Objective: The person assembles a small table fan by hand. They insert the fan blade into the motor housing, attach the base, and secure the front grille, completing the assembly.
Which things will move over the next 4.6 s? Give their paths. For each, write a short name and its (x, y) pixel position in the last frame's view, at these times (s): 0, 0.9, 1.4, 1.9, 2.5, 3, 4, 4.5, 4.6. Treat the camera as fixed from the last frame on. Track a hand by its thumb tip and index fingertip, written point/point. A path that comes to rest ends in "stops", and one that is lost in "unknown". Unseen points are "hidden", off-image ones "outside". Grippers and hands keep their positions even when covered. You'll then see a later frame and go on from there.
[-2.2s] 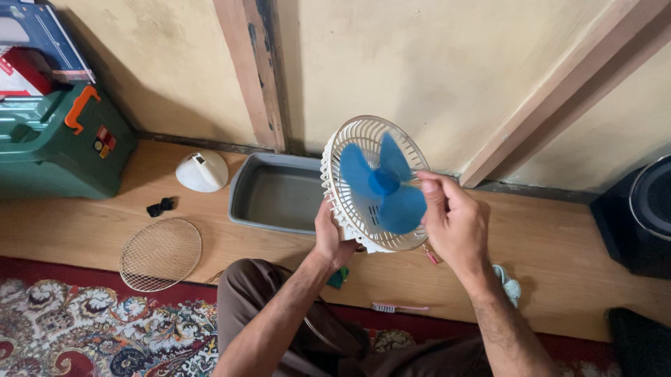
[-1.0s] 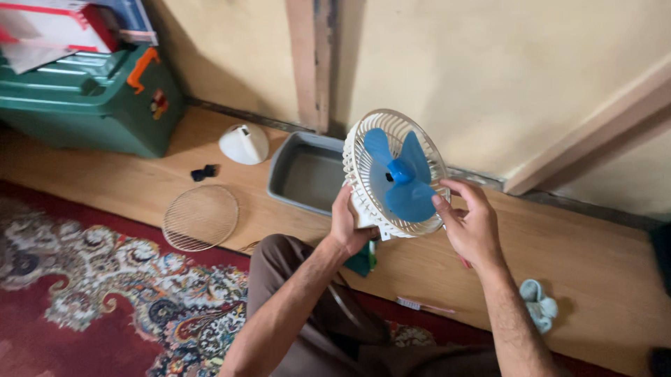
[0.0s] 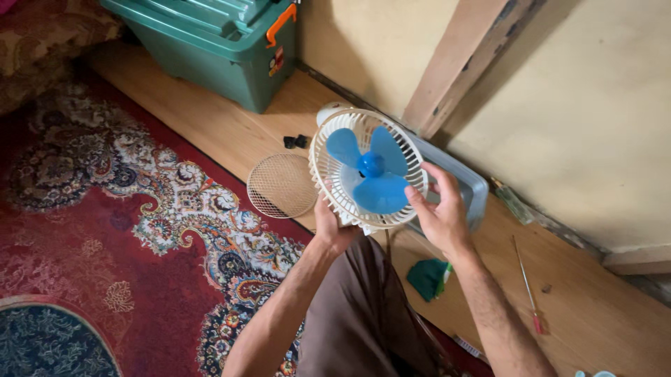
white fan head with blue blades: (369, 169) (428, 138) (449, 129) (423, 117) (418, 116) (450, 114) (626, 194) (619, 224) (622, 229)
white fan base: (329, 113) (329, 113) (329, 113) (337, 129) (342, 130) (372, 152) (490, 296) (498, 320) (496, 325)
left hand: (326, 181)/(356, 179) (365, 147)/(392, 148) (374, 192)/(380, 188) (355, 138)/(336, 112) (358, 137)/(348, 116) (379, 150)/(382, 120) (520, 244)/(528, 241) (544, 292)/(546, 278) (547, 291)/(546, 282)
right hand: (408, 191)/(422, 165) (487, 158)/(452, 152) (500, 156)/(462, 143) (465, 139)/(434, 129) (459, 137)/(430, 126) (496, 143)/(464, 126) outside/(631, 221) (665, 282)/(635, 256) (665, 287)/(634, 260)

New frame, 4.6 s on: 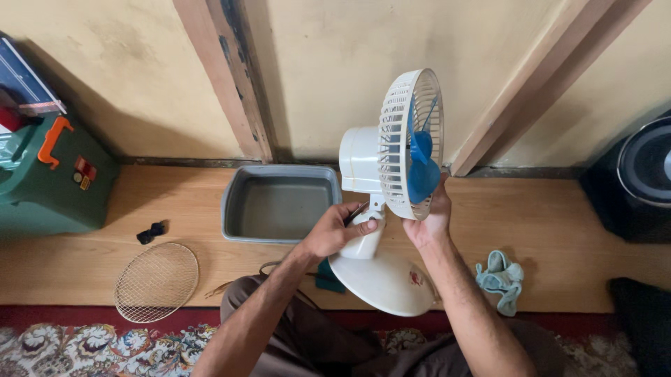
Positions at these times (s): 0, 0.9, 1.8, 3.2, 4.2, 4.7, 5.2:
white fan head with blue blades: (399, 150) (410, 153) (408, 161) (424, 176) (427, 183) (429, 200) (428, 194)
white fan base: (377, 270) (376, 274) (380, 271) (389, 287) (383, 280) (370, 289) (373, 290)
left hand: (376, 225)/(379, 218) (370, 218)/(377, 213) (371, 217)/(377, 210) (382, 219)/(397, 233) (377, 237)/(366, 211) (377, 235)/(354, 228) (377, 235)/(355, 226)
right hand: (443, 173)/(417, 166) (453, 180)/(419, 170) (411, 188)/(401, 182) (408, 214)/(400, 213) (414, 212)/(406, 210) (396, 226)/(395, 214) (396, 218)/(393, 206)

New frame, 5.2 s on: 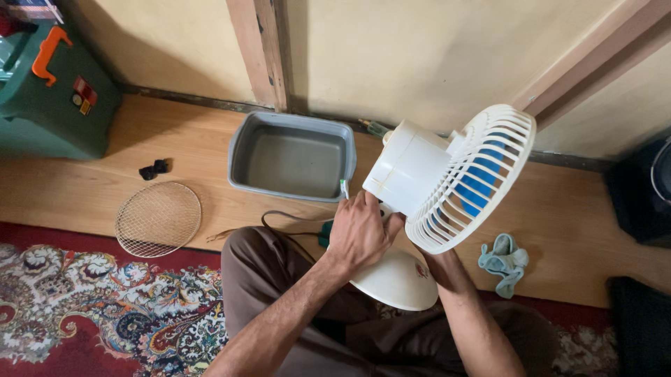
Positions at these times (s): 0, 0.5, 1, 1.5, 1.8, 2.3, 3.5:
white fan head with blue blades: (453, 176) (458, 175) (463, 182) (454, 169) (454, 167) (459, 167) (434, 149)
white fan base: (393, 272) (391, 271) (390, 275) (397, 271) (396, 269) (405, 268) (414, 254)
left hand: (397, 213)/(373, 201) (393, 210)/(374, 198) (402, 221)/(386, 193) (403, 222)/(390, 204) (403, 221)/(390, 200) (416, 219)/(395, 200) (398, 207)/(402, 198)
right hand: (414, 196)/(412, 184) (409, 201)/(405, 188) (424, 191)/(416, 179) (436, 197)/(422, 188) (428, 201)/(417, 191) (427, 205)/(417, 192) (454, 184)/(443, 175)

